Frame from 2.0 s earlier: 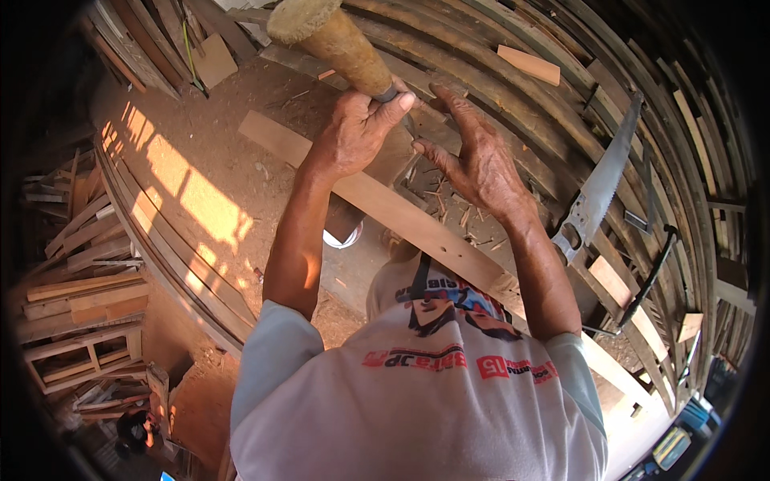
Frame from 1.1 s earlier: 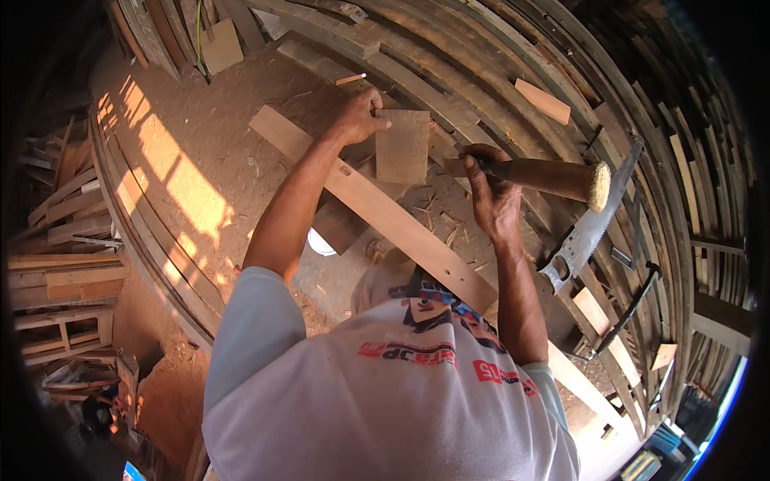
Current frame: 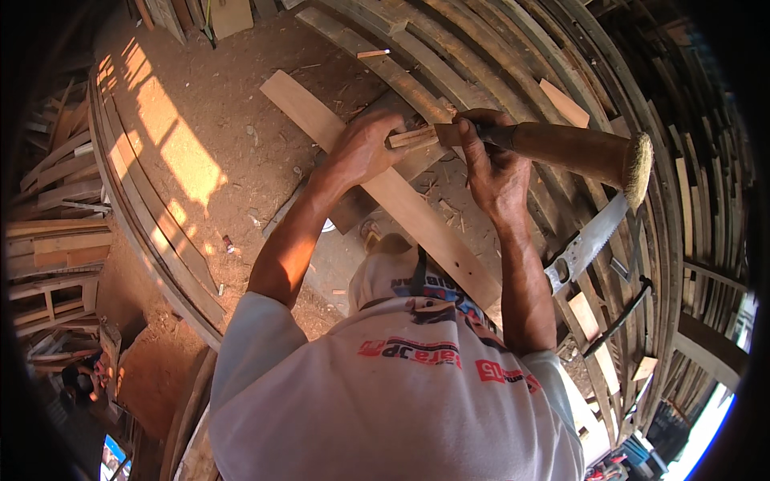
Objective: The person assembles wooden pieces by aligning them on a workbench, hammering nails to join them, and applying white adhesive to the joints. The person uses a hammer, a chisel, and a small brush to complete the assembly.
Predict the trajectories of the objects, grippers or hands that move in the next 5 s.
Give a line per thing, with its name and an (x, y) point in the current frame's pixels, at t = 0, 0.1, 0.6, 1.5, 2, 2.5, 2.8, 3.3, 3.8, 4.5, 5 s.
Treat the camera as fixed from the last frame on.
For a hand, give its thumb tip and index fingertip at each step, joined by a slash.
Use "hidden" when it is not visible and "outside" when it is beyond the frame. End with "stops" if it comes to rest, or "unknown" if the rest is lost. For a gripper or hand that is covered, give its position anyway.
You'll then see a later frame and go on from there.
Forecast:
wooden-handled chisel: (547, 143) (536, 128) (454, 75) (399, 34) (414, 44) (420, 48) (446, 49) (474, 51) (479, 48) (464, 47) (482, 54)
flat rectangular wood block: (415, 143) (415, 142) (424, 165) (435, 142) stops
black-handled claw hammer: (621, 316) (621, 316) (621, 316) (621, 316) (621, 316) (629, 307) (653, 311) hidden hidden (736, 250) (717, 268)
left hand: (402, 150)/(395, 132) (403, 149)/(396, 128) (455, 121)/(446, 88) (429, 88)/(428, 75) (440, 90)/(434, 83) (441, 88)/(431, 78) (452, 99)/(436, 87) (460, 101)/(444, 92) (466, 98)/(451, 85) (454, 99)/(439, 87) (463, 101)/(446, 93)
right hand: (460, 124)/(461, 122) (458, 118)/(458, 118) (429, 122)/(437, 102) (455, 134)/(472, 111) (605, 299)/(617, 304) (611, 311)/(613, 318) (631, 290)/(628, 289) (682, 190)/(686, 176) unknown

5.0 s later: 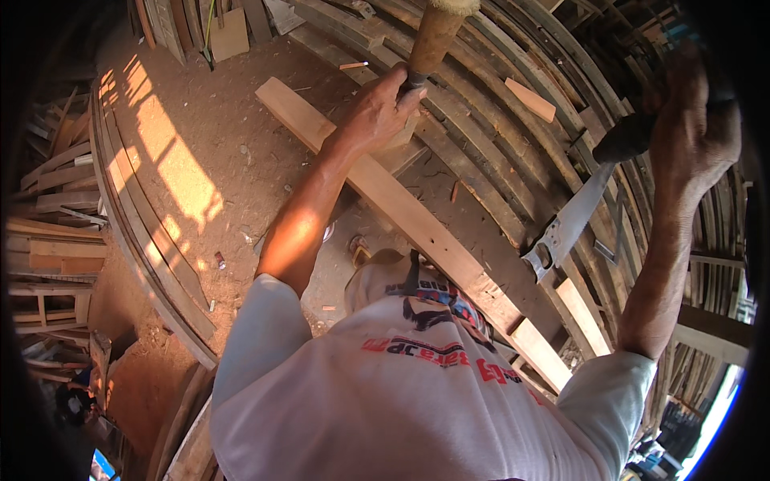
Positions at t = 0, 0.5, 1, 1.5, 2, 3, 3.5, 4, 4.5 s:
wooden-handled chisel: (427, 51) (423, 58) (403, 64) (406, 61) (516, 101) (565, 138) (547, 146) (555, 112) (542, 124)
flat rectangular wood block: (401, 132) (401, 132) (401, 132) (401, 132) (408, 146) (477, 166) (442, 141) (327, 130) (295, 168)
black-handled claw hammer: (656, 126) (589, 95) (551, 83) (480, 130) (486, 161) stops
narrow wood offcut strip: hidden hidden hidden hidden hidden (483, 181) (484, 176) (460, 124) (460, 124)
left hand: (416, 92)/(402, 88) (414, 93)/(403, 84) (400, 93)/(394, 86) (403, 91)/(395, 84) (403, 143)/(390, 98) (452, 128)/(494, 160) (421, 113)/(431, 107) (299, 108)/(322, 103) (277, 148)/(324, 133)

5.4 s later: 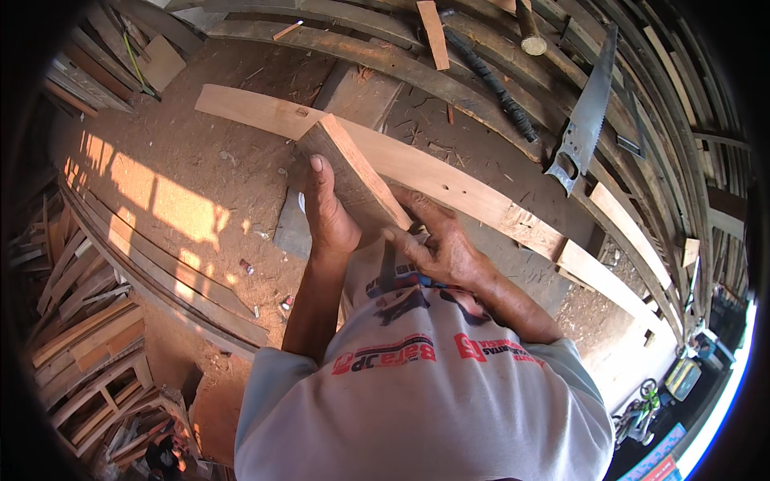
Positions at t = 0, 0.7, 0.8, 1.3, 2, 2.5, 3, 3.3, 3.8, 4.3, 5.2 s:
flat rectangular wood block: (355, 178) (538, 233) (538, 233) (547, 240) (523, 226) (521, 228) (522, 227) (527, 230) (526, 232) (525, 228) (523, 221)
black-handled claw hammer: (484, 75) (484, 75) (484, 75) (484, 75) (484, 75) (484, 75) (484, 75) (481, 72) (496, 65) (582, 80) (563, 278)
left hand: (310, 158)/(339, 138) (513, 238)/(524, 254) (512, 239)/(522, 254) (522, 264)/(555, 220) (507, 243)/(537, 203) (507, 243)/(536, 205) (511, 246)/(536, 202) (516, 249)/(541, 208) (514, 250)/(541, 212) (517, 252)/(539, 206) (508, 242)/(538, 200)
right hand: (389, 235)/(396, 185) (571, 227)/(562, 215) (569, 228)/(561, 216) (555, 227)/(550, 214) (539, 265)/(555, 229) (535, 267)/(559, 220) (552, 192)/(553, 170) (495, 108)/(498, 92) (510, 95)/(508, 80) (585, 96)/(589, 78) (543, 296)/(553, 293)

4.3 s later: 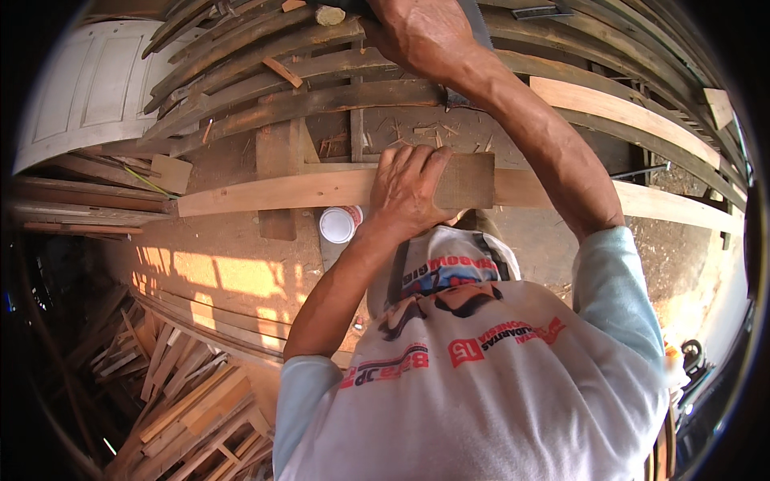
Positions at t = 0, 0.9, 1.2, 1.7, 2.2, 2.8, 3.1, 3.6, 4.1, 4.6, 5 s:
flat rectangular wood block: (452, 180) (444, 174) (437, 171) (443, 172) (437, 169) (453, 170) (459, 174) (458, 172) (452, 174) (457, 172) (469, 172)
black-handled claw hammer: (359, 7) (521, 220) (514, 237) (518, 222) (516, 221) (461, 228) (455, 226) (457, 231) (523, 221) (527, 227) (523, 222)
left hand: (461, 209)/(448, 150) (449, 202)/(444, 144) (444, 199)/(440, 145) (446, 200)/(442, 142) (418, 154)/(404, 147) (426, 148)/(415, 143) (434, 151)/(421, 145) (434, 149)/(415, 150) (430, 166)/(426, 134) (454, 202)/(460, 144) (455, 200)/(459, 143)
right hand: (378, 16)/outside (516, 248)/(534, 238) (503, 251)/(519, 242) (509, 239)/(527, 239) (507, 235)/(525, 235) (474, 240)/(493, 232) (471, 239)/(495, 239) (473, 246)/(496, 248) (515, 231)/(526, 244) (513, 228)/(520, 241) (507, 225)/(517, 236)

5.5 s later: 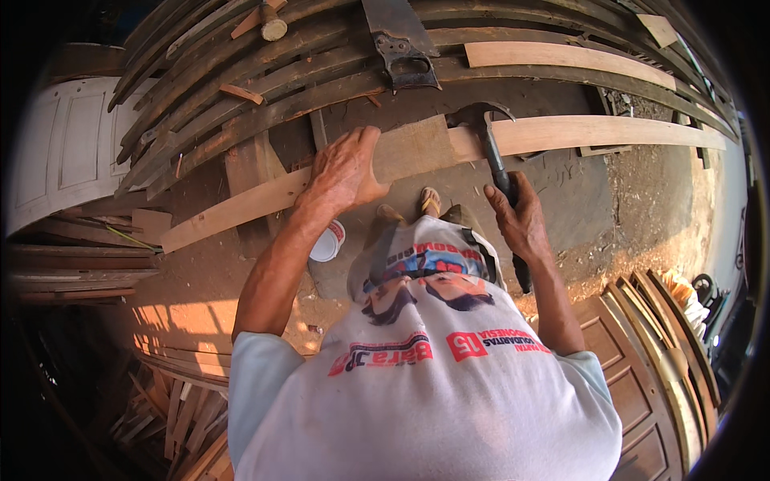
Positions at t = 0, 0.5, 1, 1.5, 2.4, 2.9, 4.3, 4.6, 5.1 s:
flat rectangular wood block: (407, 150) (416, 205) (418, 209) (416, 204) (397, 141) (252, 130) (256, 197) (249, 207) (248, 217)
black-handled claw hammer: (497, 168) (526, 156) (511, 158) (492, 129) (546, 5) outside outside stops
left hand: (381, 183)/(373, 139) (397, 229)/(392, 196) (409, 226)/(398, 199) (405, 229)/(392, 192) (400, 181)/(381, 125) (276, 157)/(305, 125) (272, 214)/(260, 209) (260, 223)/(246, 224) (247, 255)/(248, 251)
right hand: (486, 186)/(500, 190) (532, 174)/(543, 174) (522, 168)/(535, 159) (503, 144)/(518, 140) (535, 1)/(540, 7) outside (386, 154)/(400, 135) (391, 144)/(396, 113) (274, 226)/(267, 193)

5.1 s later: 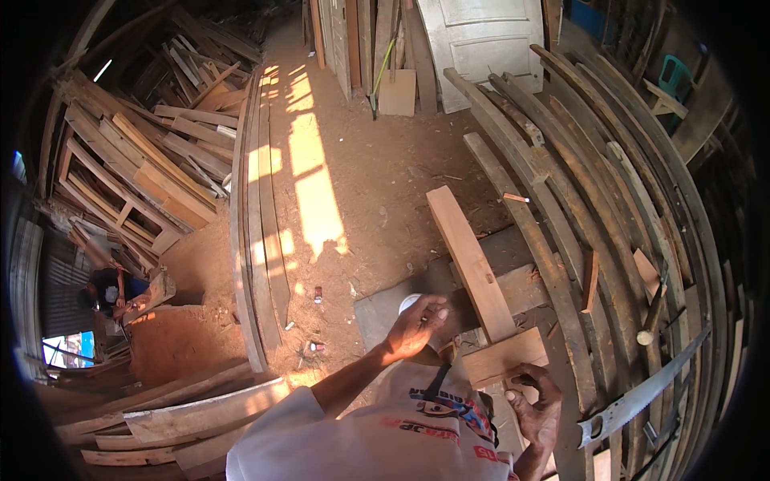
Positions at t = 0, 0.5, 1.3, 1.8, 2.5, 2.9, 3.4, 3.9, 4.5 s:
narrow wood offcut strip: (590, 280) (590, 280) (590, 280) (590, 280) (590, 280) (590, 280) (590, 280) (590, 280) (604, 327)
small white lidded bucket: (411, 305) (411, 305) (411, 305) (411, 305) (419, 314) (416, 305) (368, 299) (340, 236) (575, 249)
left hand: (444, 313)/(441, 302) (381, 406)/(370, 410) (383, 359)/(377, 360) (415, 341)/(412, 338) (421, 335)/(426, 337) (409, 319)/(413, 316) (341, 291)/(350, 300) (188, 174)/(281, 171) (594, 131)/(608, 191)
right hand: (501, 393)/(522, 367) (479, 427)/(495, 389) outside/(468, 466) outside outside outside/(445, 477) (388, 415)/(405, 408) (579, 318)/(593, 314) (585, 363)/(600, 352)

